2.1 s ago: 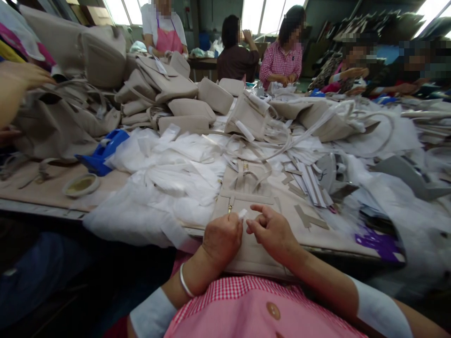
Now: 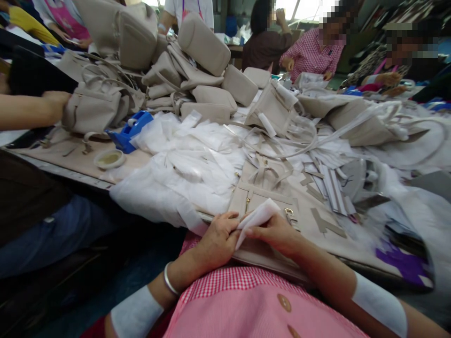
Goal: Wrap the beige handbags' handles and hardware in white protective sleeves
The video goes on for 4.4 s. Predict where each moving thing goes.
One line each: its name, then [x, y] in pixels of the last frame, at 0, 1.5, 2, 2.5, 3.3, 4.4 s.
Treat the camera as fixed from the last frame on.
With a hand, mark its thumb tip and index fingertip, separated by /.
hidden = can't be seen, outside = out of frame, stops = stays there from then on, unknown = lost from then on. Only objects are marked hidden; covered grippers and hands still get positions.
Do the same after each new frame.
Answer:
beige handbag with gold zipper: [266, 230] hidden [279, 225] [271, 215] [273, 213] [278, 223]
white foam sleeve: [256, 218] hidden [259, 198] [259, 205] [252, 201] [236, 199]
right hand: [246, 231]/[244, 227] [391, 191]/[385, 196] [331, 198]/[331, 205] [250, 216]/[254, 231] [249, 217]/[250, 219] [301, 219]/[301, 220]

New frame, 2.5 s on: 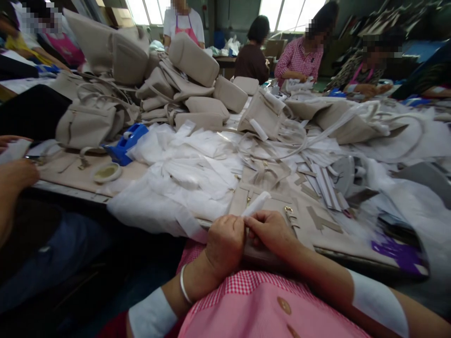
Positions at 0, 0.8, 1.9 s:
beige handbag with gold zipper: [266, 216] [268, 214] [274, 223]
white foam sleeve: [254, 207] [247, 204] [232, 203]
left hand: [241, 226]/[243, 231] [239, 218]/[243, 217] [233, 198]/[233, 214]
right hand: [246, 218]/[250, 233] [246, 219]/[247, 222] [294, 217]/[294, 219]

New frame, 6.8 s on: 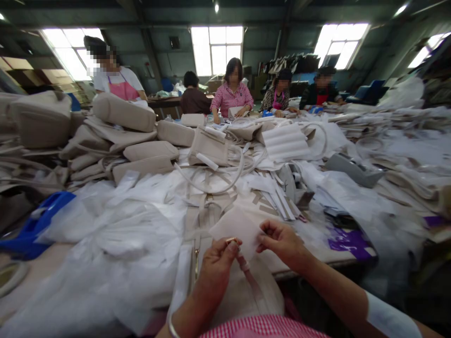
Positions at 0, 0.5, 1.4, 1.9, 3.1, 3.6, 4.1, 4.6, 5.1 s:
beige handbag with gold zipper: [229, 286] [232, 303] [240, 306] [239, 308] [221, 280] [228, 273] [225, 275] [227, 282] [224, 284]
white foam sleeve: [238, 230] [258, 251] [267, 264] [264, 265] [262, 250] [268, 255] [272, 259] [281, 264] [278, 264]
left hand: [238, 242]/[243, 245] [247, 245]/[251, 242] [261, 248]/[269, 245] [259, 250]/[268, 256] [269, 251]/[270, 267] [277, 260]/[275, 259] [276, 262]/[277, 256] [277, 272]/[277, 264] [271, 269]/[268, 270]
right hand: [256, 237]/[261, 235] [251, 252]/[245, 250] [261, 248]/[253, 247] [262, 262]/[252, 251] [269, 240]/[265, 249] [309, 174]/[310, 173] [306, 199]/[305, 203] [280, 261]/[292, 276] [283, 270]/[282, 278]

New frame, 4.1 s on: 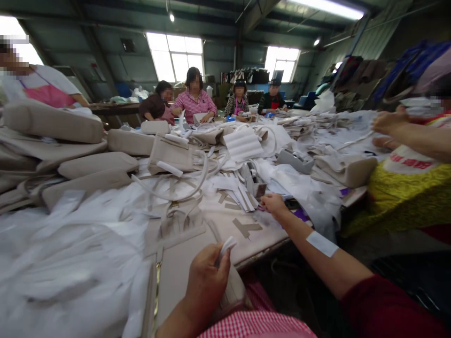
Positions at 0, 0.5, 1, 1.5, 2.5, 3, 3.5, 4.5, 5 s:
beige handbag with gold zipper: [182, 277] [184, 284] [183, 287] [180, 284] [183, 273] [184, 281] [184, 278] [184, 276] [186, 268]
white foam sleeve: [227, 249] [236, 251] [235, 251] [226, 248] [234, 257] [237, 254] [234, 253] stops
left hand: [229, 250]/[232, 246] [232, 260]/[232, 253] [228, 258]/[227, 260] [224, 250]/[226, 241] [228, 277]/[237, 293] [229, 277]/[232, 283] [228, 291]/[234, 287] [224, 273]/[228, 283] [224, 271]/[228, 274]
right hand: [258, 191]/[258, 195] [233, 249]/[242, 260] [235, 256]/[235, 264] [226, 246]/[231, 244] [234, 241]/[239, 251] [228, 274]/[228, 272] [222, 260]/[228, 262] [248, 218]/[245, 222] unknown

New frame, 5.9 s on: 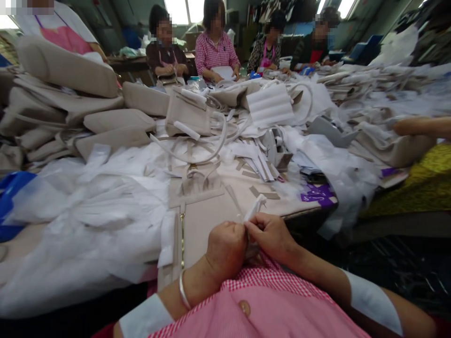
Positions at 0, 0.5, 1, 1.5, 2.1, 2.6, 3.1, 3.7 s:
beige handbag with gold zipper: [204, 235] [204, 235] [204, 233] [205, 229] [201, 234] [205, 242] [205, 240] [190, 246]
white foam sleeve: [254, 210] [253, 210] [252, 213] [251, 211] [246, 221] [227, 225] stops
left hand: [243, 231]/[243, 240] [244, 233]/[248, 224] [243, 230]/[242, 227] [243, 230]/[249, 236] [244, 228]/[249, 248] [175, 188]/[177, 189] [179, 158]/[184, 159] [169, 139]/[176, 141]
right hand: [246, 224]/[251, 236] [247, 225]/[252, 236] [248, 229]/[246, 236] [249, 230]/[253, 231] [245, 239]/[245, 247] [243, 203]/[243, 206] [200, 167]/[201, 163] [181, 153]/[184, 150]

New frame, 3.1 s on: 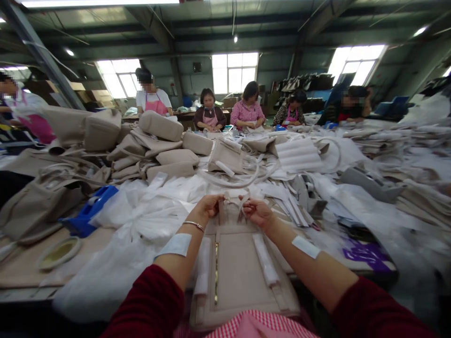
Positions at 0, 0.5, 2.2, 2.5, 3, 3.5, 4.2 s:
beige handbag with gold zipper: [241, 274] [236, 271] [230, 243] [232, 254] [240, 304] [238, 287] [241, 278]
left hand: [224, 190]/[227, 191] [229, 177]/[231, 178] [264, 19]/[261, 46] [271, 50]/[264, 76] outside/[274, 28] [223, 163]/[222, 167] [232, 234]/[232, 239]
right hand: [242, 200]/[242, 197] [235, 188]/[235, 185] outside/[217, 23] outside unknown

